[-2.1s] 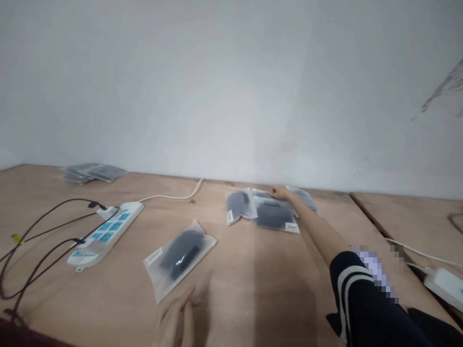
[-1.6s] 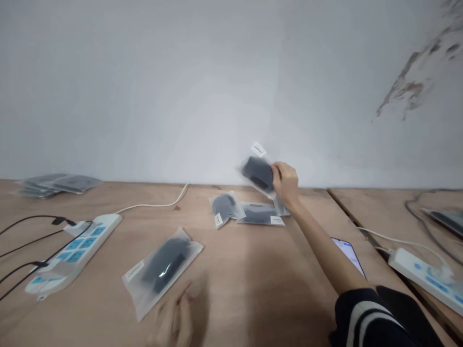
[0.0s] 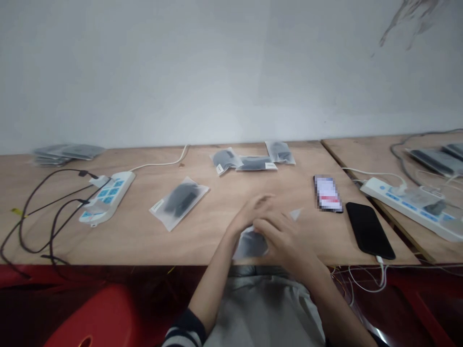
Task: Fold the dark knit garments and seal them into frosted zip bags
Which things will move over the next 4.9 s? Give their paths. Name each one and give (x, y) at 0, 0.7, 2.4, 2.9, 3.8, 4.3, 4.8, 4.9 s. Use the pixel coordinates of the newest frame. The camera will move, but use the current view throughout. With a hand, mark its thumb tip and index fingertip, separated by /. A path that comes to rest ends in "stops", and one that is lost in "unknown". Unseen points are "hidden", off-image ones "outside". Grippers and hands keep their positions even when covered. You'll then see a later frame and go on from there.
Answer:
frosted zip bag: (262, 237) (256, 226) (256, 216) (238, 234) (204, 209) (201, 206) stops
navy knit garment: (255, 242) (250, 225) (256, 210) (255, 223) (268, 219) (270, 217) stops
left hand: (265, 200)/(267, 200) (236, 220)/(241, 220) (224, 206)/(219, 199) (221, 225)/(225, 225) (200, 195)/(195, 198) (241, 220)/(236, 206) (272, 237)/(277, 214) (274, 234)/(277, 213)
right hand: (263, 230)/(251, 231) (253, 219)/(249, 223) (264, 205)/(264, 207) (265, 219)/(259, 217) (279, 210)/(279, 203) (289, 216)/(294, 210) (285, 221)/(285, 219) (288, 218)/(287, 218)

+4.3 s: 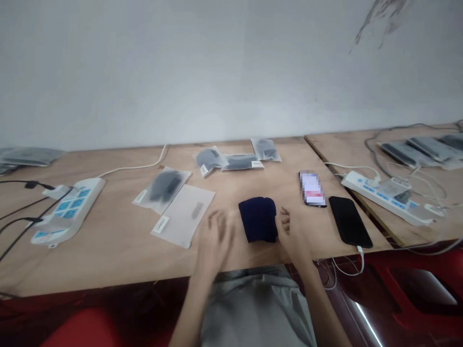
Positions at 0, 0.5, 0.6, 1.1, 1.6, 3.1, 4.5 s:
navy knit garment: (258, 219) (259, 216) (261, 216) (263, 213) (240, 218) (246, 222) (252, 221)
left hand: (229, 225)/(223, 211) (261, 238)/(265, 215) (263, 236)/(265, 214) (257, 214)/(258, 206) (230, 238)/(213, 225) (221, 224)/(219, 210) (205, 236)/(210, 230)
right hand: (277, 217)/(281, 209) (274, 221)/(273, 219) (277, 219)/(276, 217) (285, 219)/(278, 211) (268, 222)/(267, 217) (247, 232)/(245, 220) (303, 223)/(299, 221)

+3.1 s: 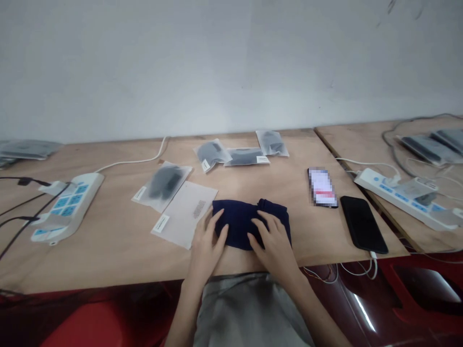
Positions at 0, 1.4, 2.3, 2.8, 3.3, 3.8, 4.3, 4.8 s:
frosted zip bag: (184, 214) (184, 214) (184, 214) (184, 214) (184, 214) (171, 224) (162, 221) (157, 228)
left hand: (224, 226)/(221, 210) (207, 240)/(212, 233) (232, 207)/(227, 190) (224, 210)/(216, 192) (204, 249)/(201, 230) (196, 249)/(191, 237) (178, 239)/(167, 234) unknown
right hand: (251, 234)/(249, 222) (314, 227)/(309, 224) (273, 195)/(272, 185) (282, 198)/(280, 187) (298, 241)/(293, 233) (298, 241)/(294, 233) (289, 217)/(284, 212) (274, 199)/(271, 200)

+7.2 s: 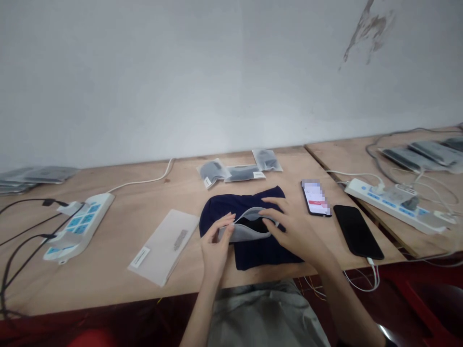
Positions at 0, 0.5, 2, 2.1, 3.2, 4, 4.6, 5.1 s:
frosted zip bag: (248, 227) (236, 217) (157, 245) stops
black knit garment: (250, 226) (240, 216) (252, 232) (252, 236) (261, 235) (246, 236) (242, 222) (247, 232)
left hand: (232, 224)/(234, 223) (216, 223)/(206, 211) (205, 232)/(203, 227) (237, 231)/(242, 238) (259, 241)/(246, 235) (204, 234)/(203, 221) (168, 222)/(165, 219) (207, 191)/(204, 197)
right hand: (268, 220)/(259, 215) (253, 220)/(248, 217) (259, 220)/(255, 224) (262, 219)/(256, 221) (281, 236)/(274, 227) (284, 223)/(278, 214) (325, 198)/(321, 193) (291, 176)/(289, 177)

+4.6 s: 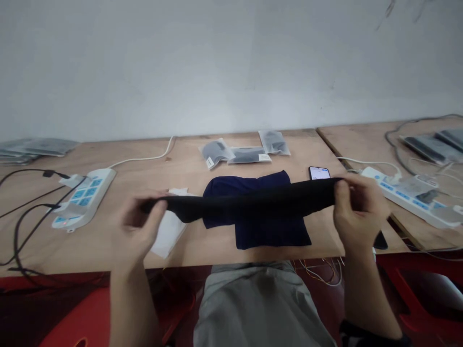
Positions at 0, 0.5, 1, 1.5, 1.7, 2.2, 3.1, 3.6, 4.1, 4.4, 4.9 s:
black knit garment: (245, 203) (248, 214) stops
frosted zip bag: (249, 155) (249, 155) (249, 155) (244, 153) (247, 155) (246, 211) (248, 220) (242, 199) (240, 217) (242, 190) (208, 214)
navy knit garment: (247, 155) (247, 155) (247, 155) (241, 152) (244, 156) (248, 212) (245, 223) (242, 202) (240, 215) (244, 192) (246, 207)
left hand: (165, 199)/(162, 195) (208, 171)/(205, 176) (232, 204)/(231, 192) (232, 212)/(233, 199) (220, 199)/(224, 194) (235, 205)/(234, 202) (225, 209)/(224, 214) (210, 201)/(212, 200) (219, 214)/(223, 215) (201, 196)/(181, 183) (190, 208)/(191, 213)
right hand: (339, 183)/(335, 178) (300, 159)/(297, 161) (273, 171)/(269, 169) (256, 155)/(249, 152) (263, 160)/(252, 154) (256, 236)/(254, 218) (236, 206)/(236, 211) (281, 191)/(277, 195) (253, 217)/(247, 211) (246, 192)/(249, 195) (258, 198)/(251, 195)

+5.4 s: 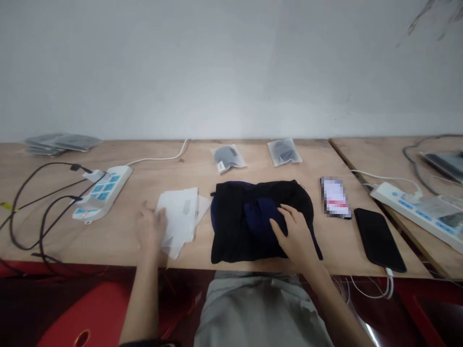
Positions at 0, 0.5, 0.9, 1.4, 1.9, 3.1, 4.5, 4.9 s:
navy knit garment: (263, 219) (264, 218) (274, 216) (275, 215) (259, 224) (263, 234) (258, 219) (263, 223)
left hand: (165, 206)/(156, 200) (189, 219)/(190, 208) (255, 226)/(252, 210) (260, 221)/(264, 216) (230, 243)/(216, 222) (215, 223)/(215, 225) (251, 225)/(244, 201) (250, 224)/(244, 200)
right hand: (273, 220)/(275, 210) (273, 234)/(268, 224) (304, 220)/(307, 219) (306, 220)/(308, 218) (299, 226)/(304, 217) (297, 212)/(293, 211) (276, 212)/(279, 200) (281, 165)/(278, 162)

